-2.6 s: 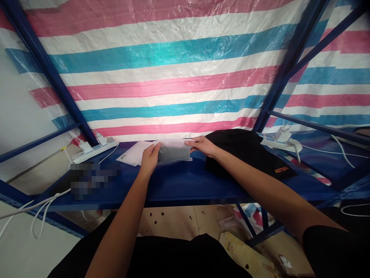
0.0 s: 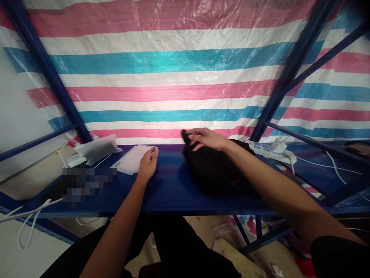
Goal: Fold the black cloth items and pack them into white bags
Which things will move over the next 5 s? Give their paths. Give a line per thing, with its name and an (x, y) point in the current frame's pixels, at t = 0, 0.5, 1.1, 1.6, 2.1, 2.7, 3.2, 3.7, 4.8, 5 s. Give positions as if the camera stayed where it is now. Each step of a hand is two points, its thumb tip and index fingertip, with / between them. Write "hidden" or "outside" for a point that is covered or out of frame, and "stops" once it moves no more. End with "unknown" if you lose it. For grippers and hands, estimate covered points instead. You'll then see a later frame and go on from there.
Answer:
black cloth with orange logo: (215, 166) (184, 174) (184, 175) (187, 180) (179, 173) (164, 179) (167, 177) (167, 170) (175, 159) (176, 157)
left hand: (156, 152)/(157, 148) (162, 161)/(156, 145) (164, 177)/(160, 153) (192, 169)/(190, 167) (216, 189)/(218, 188) (143, 185)/(148, 181) (159, 213)/(160, 194) (159, 161)/(158, 163) (174, 166)/(176, 158) (175, 163)/(173, 156)
right hand: (190, 137)/(188, 136) (189, 155)/(192, 149) (192, 147)/(195, 143) (193, 144)/(198, 146) (196, 152)/(199, 141) (157, 149)/(156, 146) (183, 221)/(167, 191) (176, 161)/(176, 164) (183, 163)/(178, 159) (184, 148)/(184, 145)

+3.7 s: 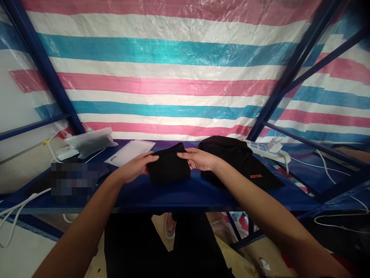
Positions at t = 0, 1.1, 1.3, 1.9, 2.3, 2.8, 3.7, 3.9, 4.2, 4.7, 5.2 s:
black cloth with orange logo: (169, 164) (175, 154) (176, 151) (174, 153) (169, 154) (174, 158) (175, 161) (177, 160) (178, 160) (176, 159) (176, 154)
left hand: (159, 155)/(158, 157) (174, 160)/(176, 154) (175, 158)/(173, 151) (175, 156)/(175, 151) (168, 151)/(169, 152) (177, 165)/(178, 154) (169, 154)/(172, 156) (177, 165)/(176, 158) (178, 159)/(174, 162) (175, 156)/(171, 149) (174, 158)/(171, 148)
right hand: (177, 156)/(176, 159) (183, 159)/(178, 154) (185, 143)/(185, 140) (182, 150)/(184, 140) (179, 163)/(170, 155) (181, 156)/(177, 153) (180, 170)/(176, 159) (181, 165)/(178, 154) (180, 153)/(183, 158) (179, 169)/(175, 154) (180, 161)/(179, 146)

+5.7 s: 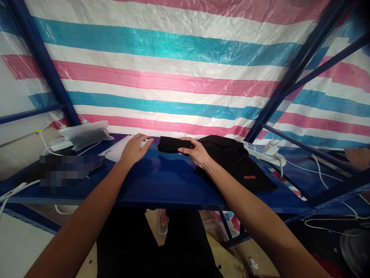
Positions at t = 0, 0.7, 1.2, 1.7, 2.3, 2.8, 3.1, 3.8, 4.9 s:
black cloth with orange logo: (174, 145) (180, 142) (180, 143) (178, 142) (167, 146) (167, 148) (166, 149) (170, 145) (172, 146)
white ROCKBROS zip bag: (121, 148) (121, 148) (135, 145) (139, 137) (153, 142) (162, 137) (168, 137) (161, 143) (150, 145)
left hand: (152, 141)/(152, 140) (139, 145)/(134, 149) (132, 149)/(132, 150) (135, 141)/(136, 138) (157, 152)/(159, 136) (162, 156)/(167, 139) (163, 163)/(162, 131) (157, 149)/(161, 135) (155, 151)/(157, 142)
right hand: (179, 150)/(180, 140) (183, 146)/(186, 138) (183, 146)/(186, 138) (184, 145)/(187, 137) (175, 153)/(170, 147) (169, 159)/(164, 161) (172, 160)/(165, 164) (173, 158)/(168, 162) (183, 147)/(183, 138)

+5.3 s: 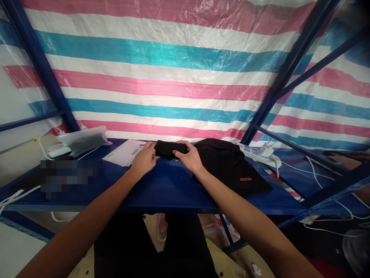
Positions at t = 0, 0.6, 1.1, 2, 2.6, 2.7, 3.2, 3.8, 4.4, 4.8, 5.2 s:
left hand: (154, 155)/(159, 145) (156, 157)/(164, 142) (159, 155)/(155, 139) (165, 157)/(161, 141) (160, 155)/(160, 143) (159, 155)/(160, 143) (161, 156)/(160, 142) (164, 156)/(164, 149) (159, 150)/(158, 145) (153, 155)/(154, 156) (150, 157)/(153, 156)
right hand: (173, 151)/(175, 144) (163, 165)/(159, 169) (174, 156)/(167, 157) (172, 156)/(172, 145) (171, 158)/(169, 144) (171, 159)/(170, 144) (174, 155)/(173, 143) (173, 173)/(169, 143) (173, 162)/(164, 149) (178, 157)/(173, 142) (176, 158)/(171, 143)

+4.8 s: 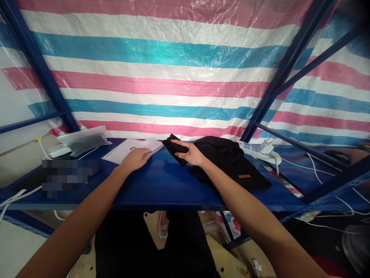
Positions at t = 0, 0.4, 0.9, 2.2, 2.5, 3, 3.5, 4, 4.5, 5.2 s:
black cloth with orange logo: (176, 150) (174, 150) (167, 154) (167, 154) (168, 154) (168, 151) (166, 154) (165, 152) (164, 151) (169, 152)
white ROCKBROS zip bag: (145, 147) (144, 146) (148, 143) (164, 145) (161, 145) (162, 148) (161, 156) (163, 158) (160, 158) (165, 157)
left hand: (152, 154)/(154, 155) (149, 155)/(153, 155) (149, 150)/(152, 143) (163, 171)/(165, 144) (158, 162)/(165, 143) (161, 160)/(164, 142) (162, 162)/(165, 146) (160, 155)/(162, 148) (155, 147)/(157, 148) (159, 153)/(163, 147)
right hand: (176, 155)/(171, 141) (174, 156)/(170, 142) (168, 160)/(163, 144) (174, 160)/(162, 149) (175, 158)/(167, 149) (173, 154)/(165, 149) (173, 156)/(164, 151) (167, 157)/(167, 153) (164, 164)/(165, 155) (168, 154)/(166, 149)

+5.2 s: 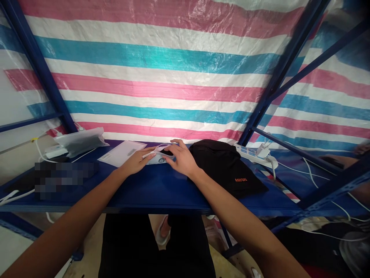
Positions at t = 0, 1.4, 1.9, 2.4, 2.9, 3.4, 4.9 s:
white ROCKBROS zip bag: (158, 158) (158, 160) (157, 160) (158, 161) (158, 159) (156, 158) (88, 147)
left hand: (155, 155)/(159, 148) (151, 149)/(150, 159) (150, 147)/(151, 157) (156, 155)/(157, 156) (156, 152)/(155, 153) (154, 150)/(153, 152) unknown
right hand: (164, 156)/(162, 151) (170, 149)/(171, 150) (169, 156)/(169, 155) (168, 153)/(168, 147) (167, 151)/(170, 145) (165, 149)/(169, 149) (110, 134)/(118, 128)

